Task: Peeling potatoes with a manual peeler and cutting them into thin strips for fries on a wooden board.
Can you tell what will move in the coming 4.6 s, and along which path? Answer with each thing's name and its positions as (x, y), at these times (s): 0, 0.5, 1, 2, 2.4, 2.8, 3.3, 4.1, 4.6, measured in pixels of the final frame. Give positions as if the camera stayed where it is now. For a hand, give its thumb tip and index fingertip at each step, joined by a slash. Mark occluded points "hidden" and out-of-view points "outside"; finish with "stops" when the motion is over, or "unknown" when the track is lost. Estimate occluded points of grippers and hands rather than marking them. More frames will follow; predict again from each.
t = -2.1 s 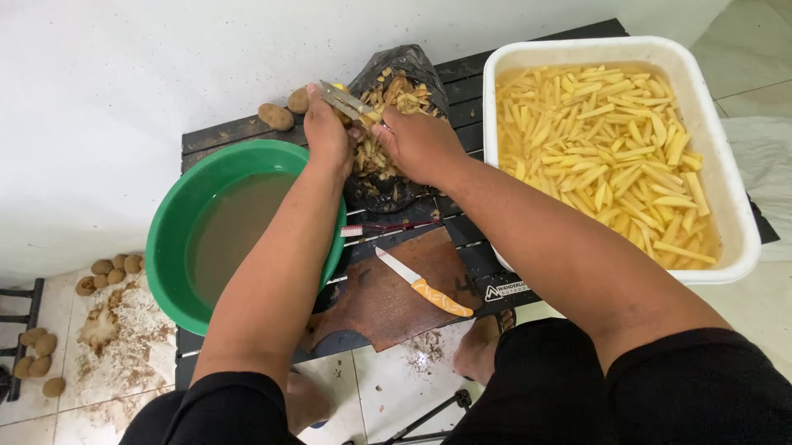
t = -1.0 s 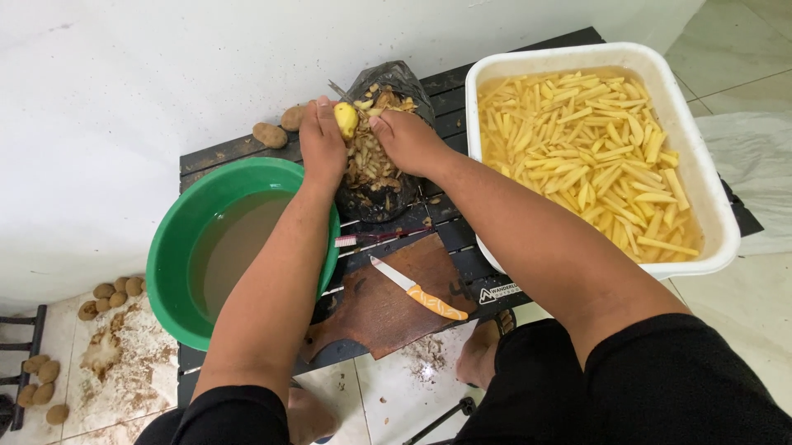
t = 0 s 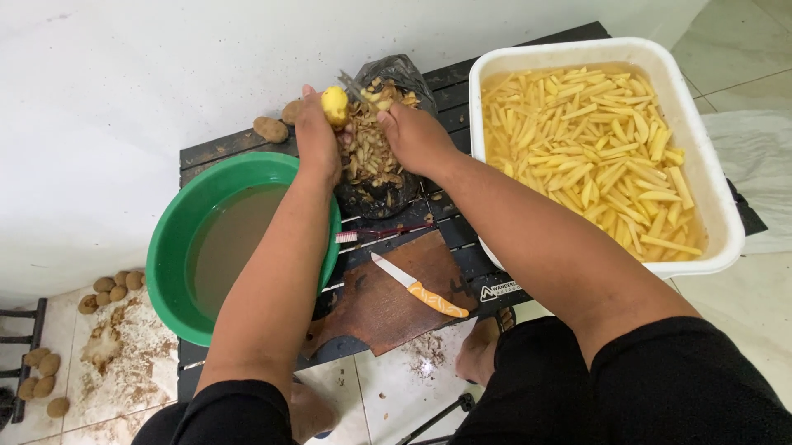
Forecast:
partly peeled yellow potato: (334, 106) (326, 111) (334, 104) (351, 116) (318, 109) (338, 117) (330, 117) (326, 104) (348, 106)
metal vegetable peeler: (360, 93) (339, 106) (352, 89) (358, 93) (336, 120) (348, 103) (341, 112) (337, 107) (360, 84)
left hand: (308, 94)/(341, 106) (309, 101)/(313, 102) (306, 95)/(330, 92) (327, 106)/(353, 118) (301, 104)/(321, 115) (322, 111)/(340, 116) (314, 108)/(328, 104) (309, 103)/(335, 103) (328, 95)/(358, 106)
right hand: (379, 113)/(391, 133) (363, 129)/(376, 122) (374, 108)/(382, 126) (374, 110)/(385, 125) (362, 135)/(380, 145) (370, 122)/(384, 130) (364, 132)/(380, 141) (365, 129)/(375, 122) (376, 103)/(383, 108)

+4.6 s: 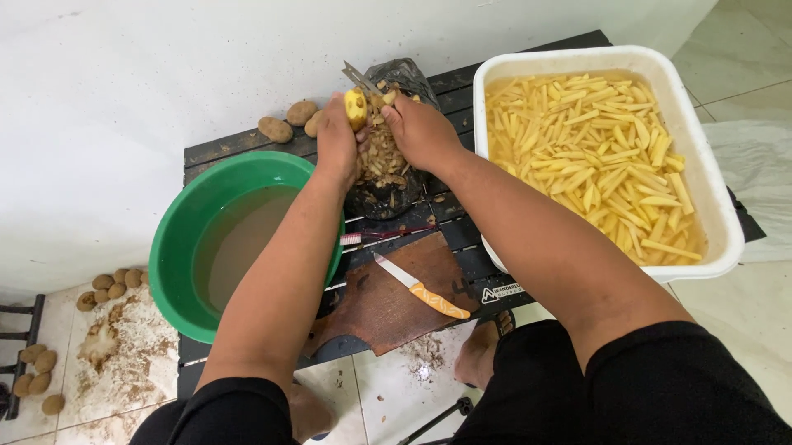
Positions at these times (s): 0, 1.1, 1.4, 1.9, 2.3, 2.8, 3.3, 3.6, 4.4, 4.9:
partly peeled yellow potato: (355, 108) (340, 113) (346, 112) (339, 114) (349, 108) (335, 109) (327, 106) (326, 105) (340, 110) (353, 107)
metal vegetable peeler: (368, 85) (353, 99) (356, 95) (351, 99) (378, 78) (376, 96) (362, 98) (361, 97) (356, 86) (366, 73)
left hand: (336, 96)/(365, 108) (320, 103)/(336, 100) (325, 98)/(333, 89) (320, 100)/(349, 105) (323, 93)/(355, 112) (323, 105)/(343, 106) (309, 100)/(346, 105) (309, 101)/(337, 102) (322, 95)/(355, 100) (324, 73)/(340, 122)
right hand: (383, 104)/(389, 110) (375, 123)/(387, 110) (377, 121)/(389, 110) (374, 124)/(385, 112) (391, 105)/(404, 118) (390, 114)/(402, 98) (381, 119)/(391, 101) (382, 118)/(391, 99) (379, 115)/(385, 102) (380, 104)/(393, 115)

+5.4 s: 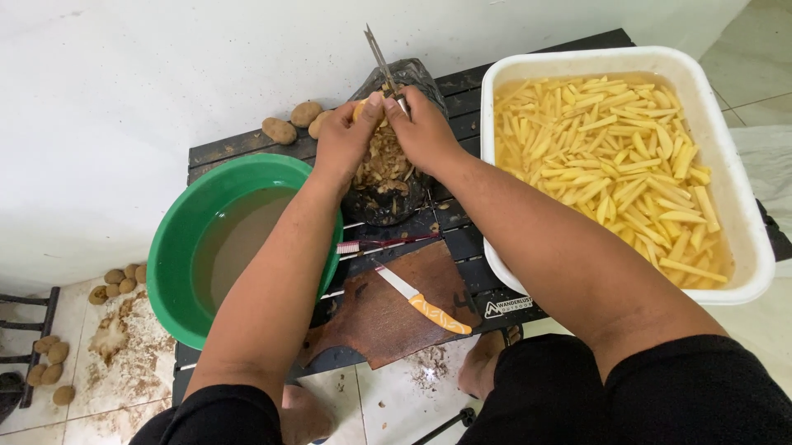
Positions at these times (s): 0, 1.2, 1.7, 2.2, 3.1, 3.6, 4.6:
partly peeled yellow potato: (363, 111) (355, 116) (353, 116) (330, 119) (327, 121) (352, 124) (331, 124)
metal vegetable peeler: (384, 68) (376, 92) (383, 82) (345, 110) (342, 111) (355, 103) (348, 122)
left hand: (373, 100)/(379, 117) (364, 121)/(354, 80) (377, 121)/(361, 98) (357, 126)/(344, 119) (359, 132)/(347, 126) (372, 143)/(361, 128) (352, 133)/(338, 127)
right hand: (392, 95)/(393, 93) (388, 119)/(395, 115) (401, 107)/(406, 99) (371, 122)/(378, 111) (365, 126)/(373, 114) (373, 117)/(389, 132) (364, 133)/(378, 127)

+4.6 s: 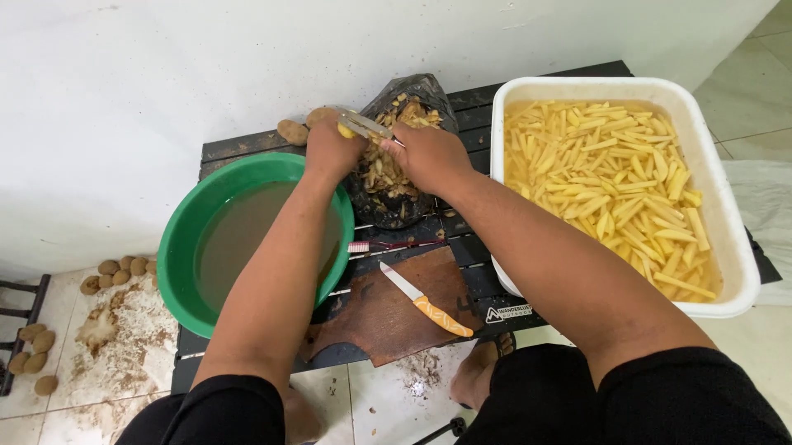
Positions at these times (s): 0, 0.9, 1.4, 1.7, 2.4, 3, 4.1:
partly peeled yellow potato: (348, 127) (371, 127) (362, 132) (379, 138) (359, 129) stops
metal vegetable peeler: (368, 126) (383, 109) (377, 124) (382, 121) (381, 124) stops
left hand: (367, 137)/(353, 131) (389, 140)/(376, 130) (373, 140)/(356, 130) (386, 152)/(370, 135) (378, 137)/(359, 127) (382, 138)/(364, 130) (376, 143)/(362, 135)
right hand: (383, 137)/(394, 133) (402, 120)/(410, 140) (388, 140)/(401, 129) (399, 131)/(408, 130) (396, 137)/(408, 130) (392, 144)/(404, 140) (389, 141)/(403, 136)

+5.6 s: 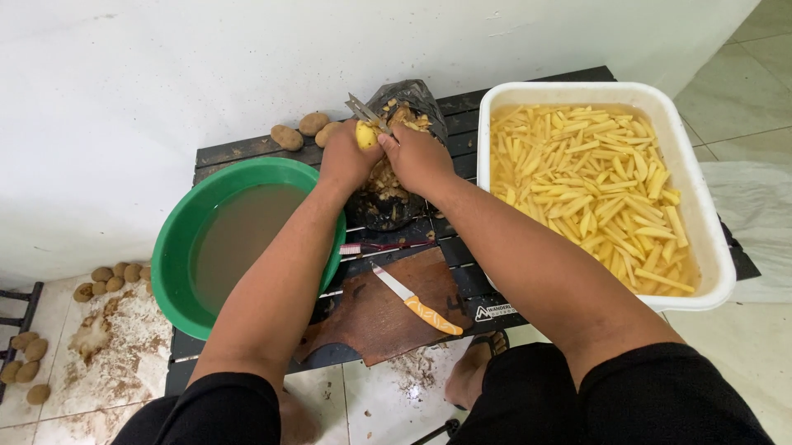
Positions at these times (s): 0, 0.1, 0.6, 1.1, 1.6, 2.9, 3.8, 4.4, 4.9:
partly peeled yellow potato: (366, 135) (372, 136) (357, 128) (387, 146) (386, 145) (388, 144) (344, 127) (348, 126) (357, 131)
metal vegetable peeler: (370, 115) (374, 111) (384, 117) (384, 111) (387, 113) (391, 104) (355, 119) (358, 121) (364, 119)
left hand: (385, 138)/(366, 140) (387, 145)/(370, 137) (377, 129)/(354, 117) (390, 162)/(392, 117) (389, 161)/(389, 120) (396, 159)/(392, 120) (362, 132)/(349, 128) (366, 134)/(348, 121) (368, 140)/(353, 127)
right hand: (382, 132)/(394, 129) (388, 127)/(397, 127) (395, 138)/(407, 133) (401, 132)/(408, 124) (404, 132)/(408, 128) (406, 125)/(411, 120) (376, 138)/(384, 142) (376, 132)/(390, 152) (382, 130)/(394, 152)

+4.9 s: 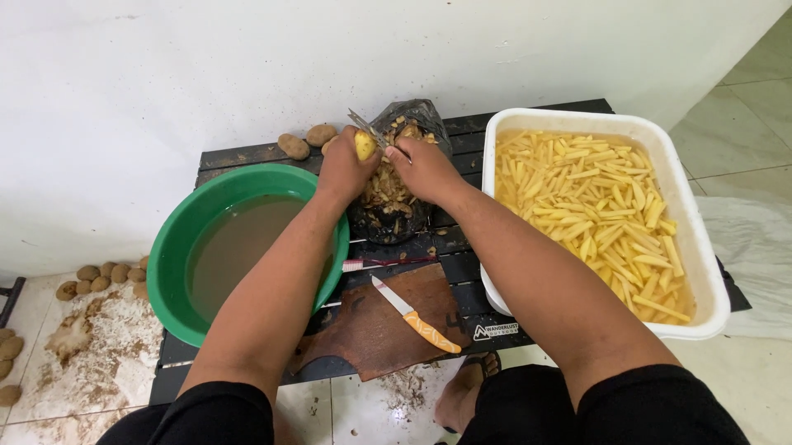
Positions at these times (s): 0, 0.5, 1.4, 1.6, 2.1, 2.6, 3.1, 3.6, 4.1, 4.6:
metal vegetable peeler: (374, 133) (373, 131) (380, 129) (370, 140) (383, 129) (375, 138) (383, 131) (390, 126) (375, 137) (394, 126)
left hand: (376, 154)/(361, 141) (376, 152)/(361, 142) (376, 146)/(361, 141) (367, 152)/(356, 148) (383, 156)/(372, 145) (375, 156)/(357, 149) (384, 157)/(366, 146) (391, 148)/(373, 139) (368, 149)/(347, 128) (390, 156)/(375, 135)
right hand: (391, 145)/(402, 167) (389, 146)/(402, 163) (392, 144)/(406, 161) (387, 156)/(398, 161) (397, 144)/(408, 159) (388, 155)/(399, 156) (395, 148)/(405, 159) (401, 144)/(413, 153) (391, 153)/(401, 159) (406, 137)/(413, 135)

